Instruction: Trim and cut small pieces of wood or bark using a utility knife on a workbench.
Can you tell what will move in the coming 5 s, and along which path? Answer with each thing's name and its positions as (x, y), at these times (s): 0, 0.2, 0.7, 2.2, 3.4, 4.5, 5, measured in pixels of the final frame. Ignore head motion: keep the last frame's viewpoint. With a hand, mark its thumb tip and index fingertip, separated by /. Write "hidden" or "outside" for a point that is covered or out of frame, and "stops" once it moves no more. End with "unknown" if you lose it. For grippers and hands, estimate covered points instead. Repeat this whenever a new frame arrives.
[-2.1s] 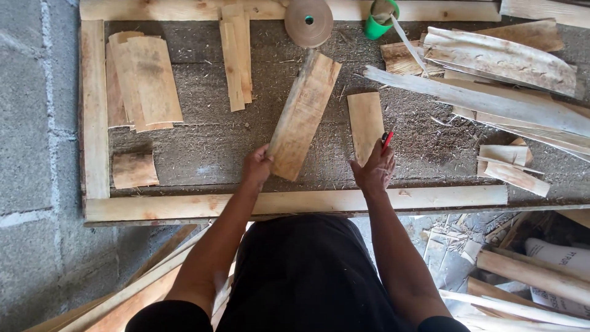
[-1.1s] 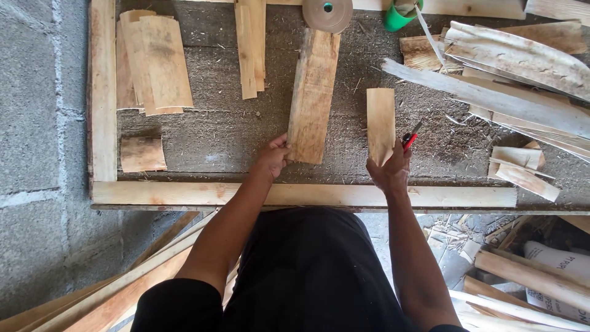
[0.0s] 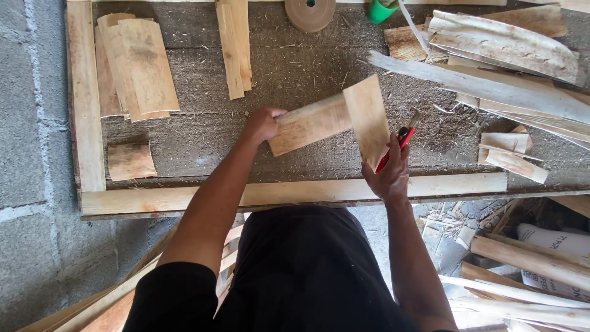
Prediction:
short pale wood veneer sheet: (368, 120) (354, 120) (315, 124) (311, 120) stops
red utility knife: (403, 139) (394, 132) (345, 109) (370, 108) (375, 108) stops
left hand: (275, 125)/(287, 113) (279, 115)/(294, 106) (262, 125)/(264, 127) (270, 131)/(269, 131) (270, 128)/(270, 128) (269, 133)/(267, 128) (273, 131)/(271, 129)
right hand: (366, 163)/(395, 133) (362, 162)/(386, 129) (345, 146)/(341, 109) (349, 123)/(354, 121) stops

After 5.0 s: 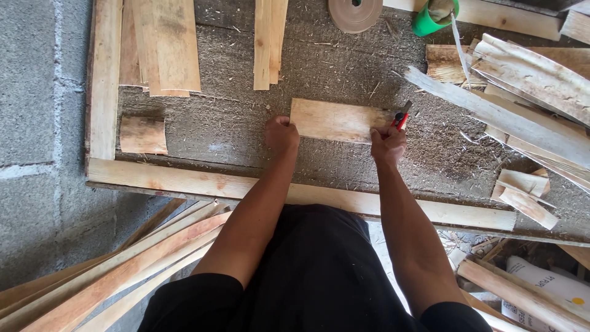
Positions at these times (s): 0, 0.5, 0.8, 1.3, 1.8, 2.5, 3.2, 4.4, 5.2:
left hand: (291, 123)/(289, 122) (292, 119)/(288, 116) (290, 119)/(289, 117) (291, 120)/(290, 119) (290, 121)/(279, 112) (289, 122)/(283, 115) (290, 122)/(280, 115) (288, 120)/(291, 111) (346, 136)/(361, 119)

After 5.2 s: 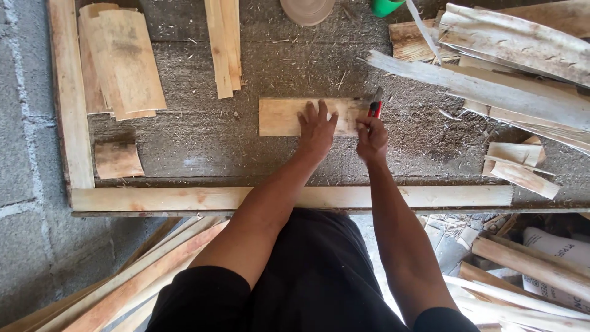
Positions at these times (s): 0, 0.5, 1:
red utility knife: (375, 109) (352, 116) (349, 114)
right hand: (359, 124)/(359, 121) (354, 131)/(358, 111) (350, 138)/(357, 111)

